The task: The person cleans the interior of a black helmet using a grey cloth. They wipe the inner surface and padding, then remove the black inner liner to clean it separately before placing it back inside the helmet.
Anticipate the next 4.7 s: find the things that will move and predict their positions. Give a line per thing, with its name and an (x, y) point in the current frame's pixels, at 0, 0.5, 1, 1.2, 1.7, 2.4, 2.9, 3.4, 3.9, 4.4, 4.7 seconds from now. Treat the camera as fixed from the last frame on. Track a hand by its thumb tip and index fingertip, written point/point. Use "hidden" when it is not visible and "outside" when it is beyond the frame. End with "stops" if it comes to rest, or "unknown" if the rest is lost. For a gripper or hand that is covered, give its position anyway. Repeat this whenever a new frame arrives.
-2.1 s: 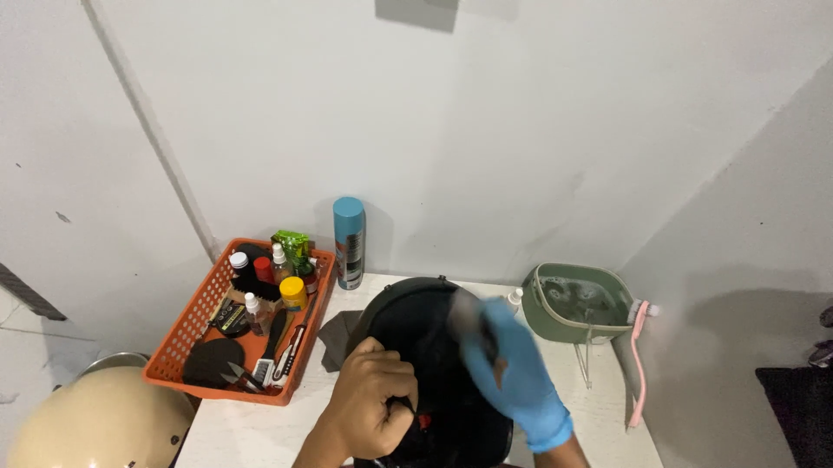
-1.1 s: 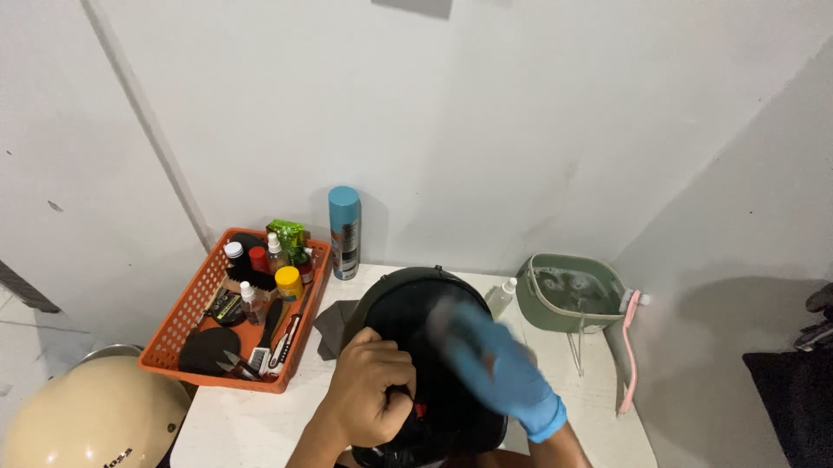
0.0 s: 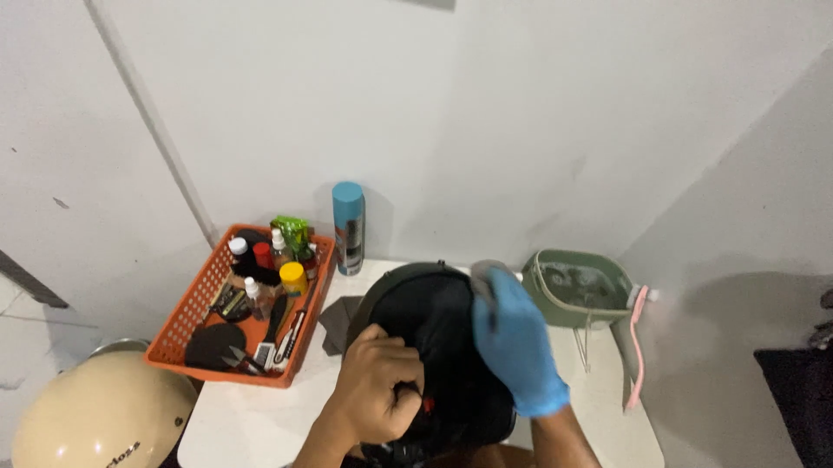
grey cloth: (487, 283) (473, 332) (471, 300) (457, 327) (456, 303) (473, 331) (469, 299) (469, 339) (469, 299) (457, 347) (458, 348)
right hand: (481, 309)/(472, 296) (445, 356)/(426, 338) (463, 332)/(455, 314) (466, 346)/(453, 339) (459, 326)/(456, 300) (445, 351)/(424, 333) (467, 318)/(449, 300) (443, 351)/(427, 348) (470, 309)/(456, 309) (463, 352)/(451, 351) (453, 349)/(438, 347)

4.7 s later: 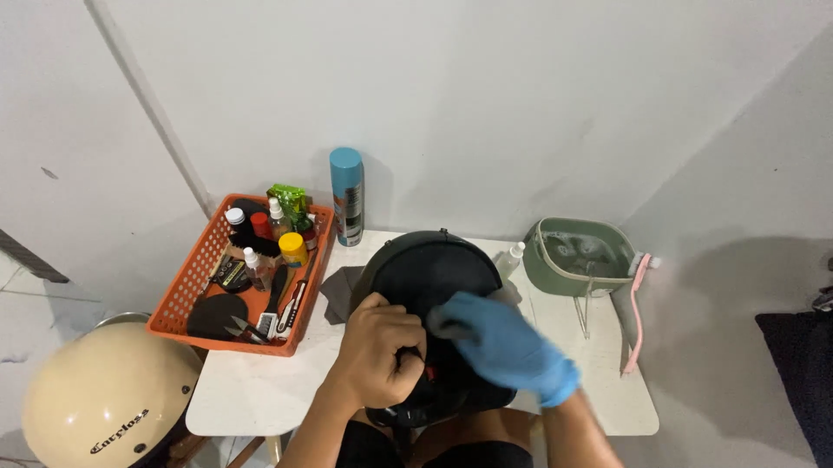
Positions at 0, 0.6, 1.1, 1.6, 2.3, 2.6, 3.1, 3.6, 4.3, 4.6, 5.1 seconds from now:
grey cloth: (461, 315) (487, 300) (480, 271) (474, 306) (484, 303) (468, 281) (467, 260) (467, 279) (472, 268) (469, 273) (474, 248)
right hand: (455, 316)/(441, 313) (450, 318)/(425, 308) (485, 283)/(470, 271) (444, 299)/(443, 300) (433, 309)/(430, 311) (444, 290)/(430, 285) (461, 281)/(444, 267) (462, 323)/(435, 305) (461, 287)/(458, 290) (456, 288)/(461, 308) (464, 286)/(451, 268)

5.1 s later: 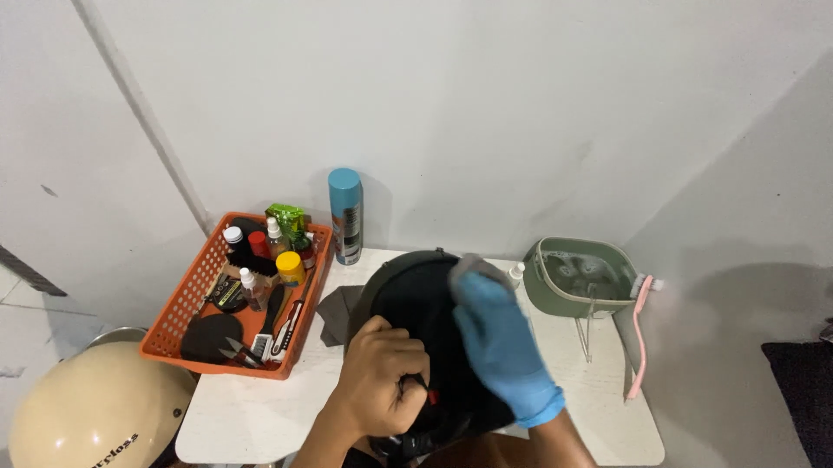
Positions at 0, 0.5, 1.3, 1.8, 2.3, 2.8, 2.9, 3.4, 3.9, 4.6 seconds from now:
grey cloth: (474, 274) (470, 300) (472, 296) (465, 284) (480, 315) (505, 284) (471, 285) (470, 289) (472, 309) (474, 310)
right hand: (463, 314)/(450, 294) (444, 343)/(441, 348) (434, 342)/(421, 321) (462, 308)/(444, 290) (446, 336)/(431, 321) (497, 283)/(484, 284) (475, 300)/(465, 286) (471, 329)/(453, 282) (448, 355)/(433, 327) (480, 337)/(462, 321)

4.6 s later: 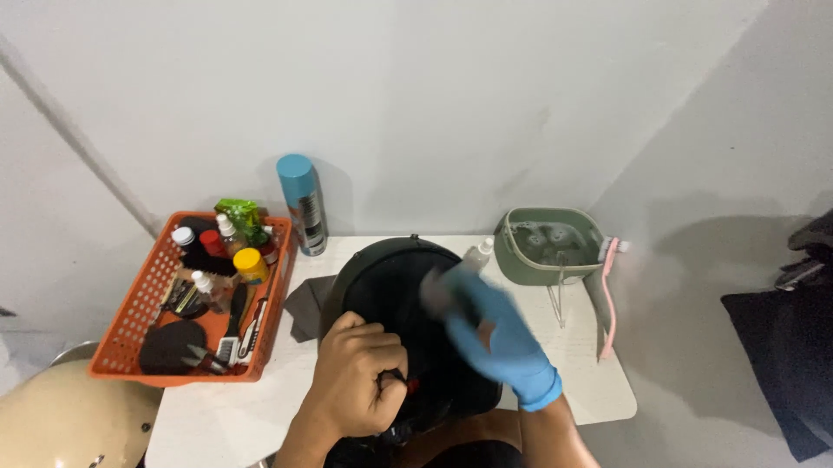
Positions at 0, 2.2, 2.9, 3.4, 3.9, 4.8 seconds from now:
black helmet: (410, 338) (375, 331) (389, 337) (390, 338) (382, 325) (376, 330)
grey cloth: (442, 294) (520, 359) (498, 343) (430, 266) (405, 290) (412, 272)
left hand: (390, 379)/(386, 387) (336, 366)/(344, 375) (388, 364)/(387, 380) (388, 368)/(388, 378) (382, 357)/(379, 373) (367, 350)/(359, 366)
right hand: (450, 321)/(430, 307) (533, 369)/(508, 346) (504, 311)/(502, 306) (415, 293)/(417, 290) (411, 305)/(412, 290) (401, 305)/(395, 286)

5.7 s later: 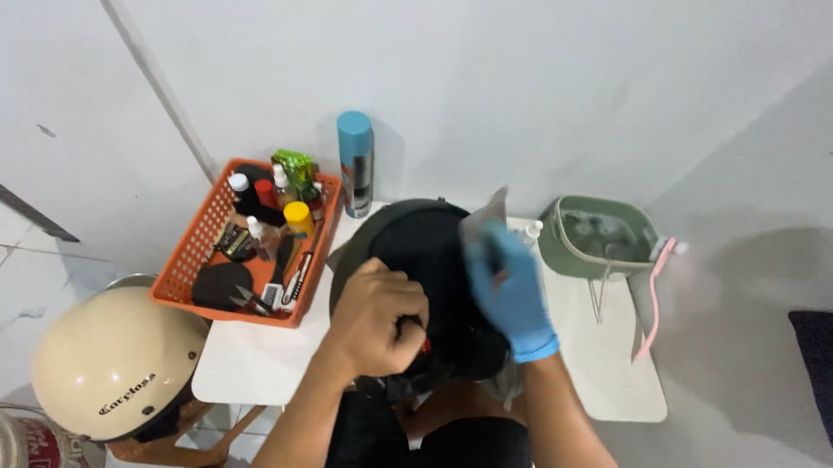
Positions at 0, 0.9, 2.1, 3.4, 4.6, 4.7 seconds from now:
grey cloth: (484, 226) (464, 239) (447, 283) (508, 248) (487, 278) (487, 280)
left hand: (413, 326)/(410, 338) (412, 336)/(409, 346) (417, 326)/(413, 340) (412, 334)/(415, 342) (399, 342)/(405, 349) (396, 341)/(404, 348)
right hand: (467, 255)/(466, 242) (465, 262)/(457, 266) (454, 290)/(451, 284) (493, 251)/(487, 256) (460, 287)/(444, 292) (512, 274)/(488, 274)

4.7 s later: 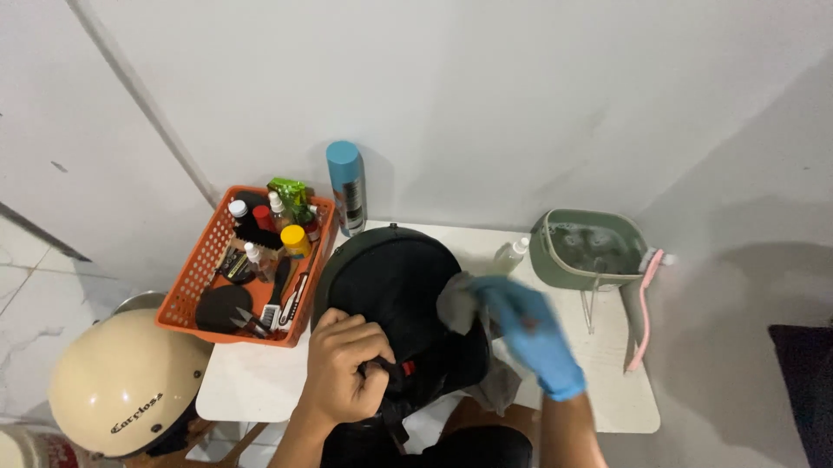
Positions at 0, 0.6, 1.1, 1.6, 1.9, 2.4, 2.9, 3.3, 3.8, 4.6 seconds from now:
black helmet: (397, 319) (411, 308) (401, 309) (410, 315) (413, 323) (401, 329) (413, 323) (408, 324) (408, 326) (397, 327)
grey cloth: (462, 304) (477, 287) (510, 322) (539, 321) stops
left hand: (376, 364)/(384, 370) (407, 368)/(420, 369) (382, 373)/(396, 372) (409, 375)/(419, 362) (409, 372)/(418, 365) (399, 356)/(384, 351) (409, 334)/(402, 344) (408, 341)/(402, 355) (405, 340)/(399, 314) (386, 330)/(393, 313)
right hand: (489, 295)/(468, 294) (472, 326)/(479, 299) (542, 339)/(575, 308) (479, 316)/(479, 287) (485, 305)/(487, 274) (464, 302)/(469, 268) (445, 359)/(437, 346) (438, 355)/(442, 332) (424, 341)/(441, 307) (455, 320)/(452, 303)

